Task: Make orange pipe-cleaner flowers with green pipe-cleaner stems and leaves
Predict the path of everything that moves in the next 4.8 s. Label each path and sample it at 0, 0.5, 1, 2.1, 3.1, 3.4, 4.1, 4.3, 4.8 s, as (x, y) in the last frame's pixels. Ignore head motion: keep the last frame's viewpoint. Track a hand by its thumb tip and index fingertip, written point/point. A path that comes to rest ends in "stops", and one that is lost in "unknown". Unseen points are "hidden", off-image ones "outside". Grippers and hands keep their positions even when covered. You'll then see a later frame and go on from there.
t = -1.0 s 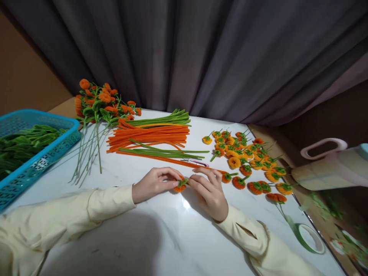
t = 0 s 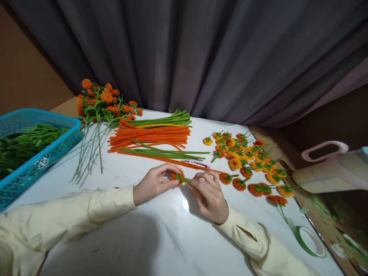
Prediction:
orange pipe-cleaner flower with green stem: (178, 179) (180, 180) (180, 180) (179, 172) (174, 191) (175, 191) (174, 190) (174, 189) (173, 187)
thin wooden stick: hidden hidden hidden (202, 185) (189, 188) (189, 187) (190, 186) (190, 186) (193, 182)
left hand: (180, 182)/(180, 174) (180, 185)/(182, 181) (180, 185)/(182, 183) (177, 171)/(179, 167) (182, 189)/(186, 191) (180, 187)/(184, 191) (181, 184)/(183, 190) (181, 183)/(183, 189) (179, 182)/(183, 186)
right hand: (195, 186)/(187, 185) (192, 187)/(185, 185) (193, 186)/(185, 185) (206, 189)/(196, 184) (187, 186)/(179, 188) (186, 185)/(186, 197) (185, 183)/(182, 185) (185, 184)/(184, 184) (189, 178)/(188, 165)

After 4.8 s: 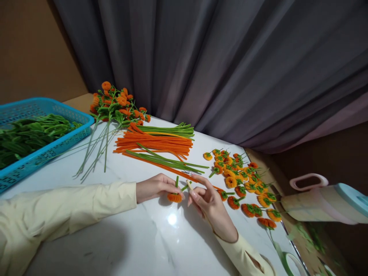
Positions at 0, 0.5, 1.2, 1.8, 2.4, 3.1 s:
orange pipe-cleaner flower with green stem: (175, 195) (172, 198) (172, 202) (174, 200) (169, 214) (176, 227)
thin wooden stick: (194, 193) (204, 200) (219, 209) (220, 204) (199, 208) (198, 218)
left hand: (181, 191)/(184, 196) (181, 194)/(181, 201) (181, 199)/(184, 215) (184, 196)/(186, 211) (181, 215)/(176, 233) (187, 229)/(178, 246)
right hand: (191, 189)/(190, 177) (211, 204)/(185, 190) (196, 205)/(187, 195) (193, 205)/(186, 193) (190, 214)/(183, 223) (191, 226)/(185, 236)

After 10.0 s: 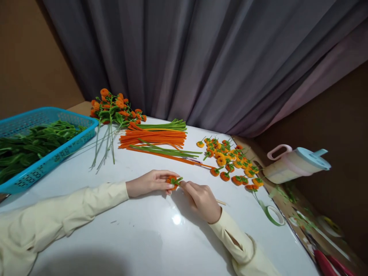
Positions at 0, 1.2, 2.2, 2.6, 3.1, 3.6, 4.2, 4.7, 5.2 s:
orange pipe-cleaner flower with green stem: (173, 182) (175, 193) (172, 195) (173, 192) (173, 187) (171, 180) (170, 179) (171, 178) (170, 176)
thin wooden stick: (202, 193) (206, 195) (205, 194) (202, 190) (208, 188) (184, 175) (179, 176) hidden hidden
left hand: (174, 186)/(180, 179) (174, 193)/(172, 191) (176, 187)/(172, 188) (176, 186)/(175, 184) (175, 182)/(172, 180) (172, 175)/(168, 174) (167, 179)/(169, 178) (167, 176)/(167, 176) (165, 177)/(167, 180)
right hand: (187, 189)/(179, 186) (189, 193)/(183, 198) (191, 190)/(180, 190) (194, 189)/(182, 181) (198, 189)/(184, 189) (186, 180)/(178, 179) (175, 178)/(171, 183) (180, 179)/(176, 179) (173, 177)/(173, 188)

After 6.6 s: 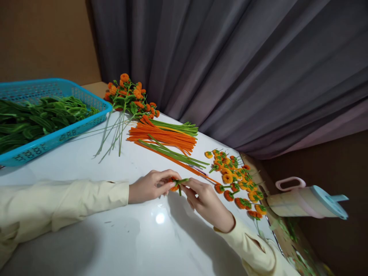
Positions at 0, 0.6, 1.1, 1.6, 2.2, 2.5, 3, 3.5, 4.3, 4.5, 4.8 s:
orange pipe-cleaner flower with green stem: (175, 185) (175, 183) (175, 182) (178, 169) (185, 173) (186, 172) (187, 172) (185, 171) (183, 185) stops
left hand: (174, 185)/(180, 182) (168, 188)/(179, 197) (174, 187)/(176, 181) (177, 176)/(181, 166) (189, 174)/(188, 170) (190, 171)/(190, 166) (190, 169)/(188, 166) (189, 168)/(188, 166) (193, 176)/(184, 185) (192, 177)/(183, 186) (191, 179)/(184, 185)
right hand: (183, 187)/(179, 192) (185, 192)/(178, 196) (185, 188)/(178, 190) (184, 176)/(182, 177) (191, 179)/(187, 174) (192, 176)/(188, 176) (193, 175)/(190, 176) (193, 174)/(189, 176) (191, 182)/(190, 186) (193, 181)/(191, 183) (192, 187)/(191, 188)

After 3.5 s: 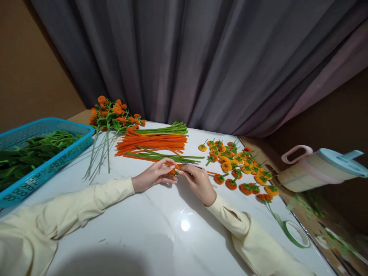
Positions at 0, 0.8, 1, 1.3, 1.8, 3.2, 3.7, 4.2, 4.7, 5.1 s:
orange pipe-cleaner flower with green stem: (173, 171) (173, 185) (173, 184) (172, 185) (175, 187) (177, 184) (174, 183) (175, 180) (174, 174) (176, 174)
thin wooden stick: (193, 179) (186, 180) (186, 179) (187, 181) (188, 183) (186, 180) (190, 186) (190, 188) (189, 177) (196, 188)
left hand: (175, 167)/(175, 165) (179, 174)/(175, 185) (179, 175)/(174, 186) (179, 178)/(174, 185) (180, 178)/(177, 184) (174, 182)/(179, 183) (173, 181)/(178, 177) (173, 182)/(177, 174) (171, 180)/(177, 168) (175, 176)/(181, 169)
right hand: (180, 171)/(179, 174) (182, 180)/(181, 185) (182, 179)/(179, 182) (179, 185)/(179, 186) (179, 185)/(181, 187) (183, 176)/(181, 182) (183, 181)/(179, 181) (184, 181)/(177, 177) (179, 178)/(180, 178) (182, 177)/(184, 177)

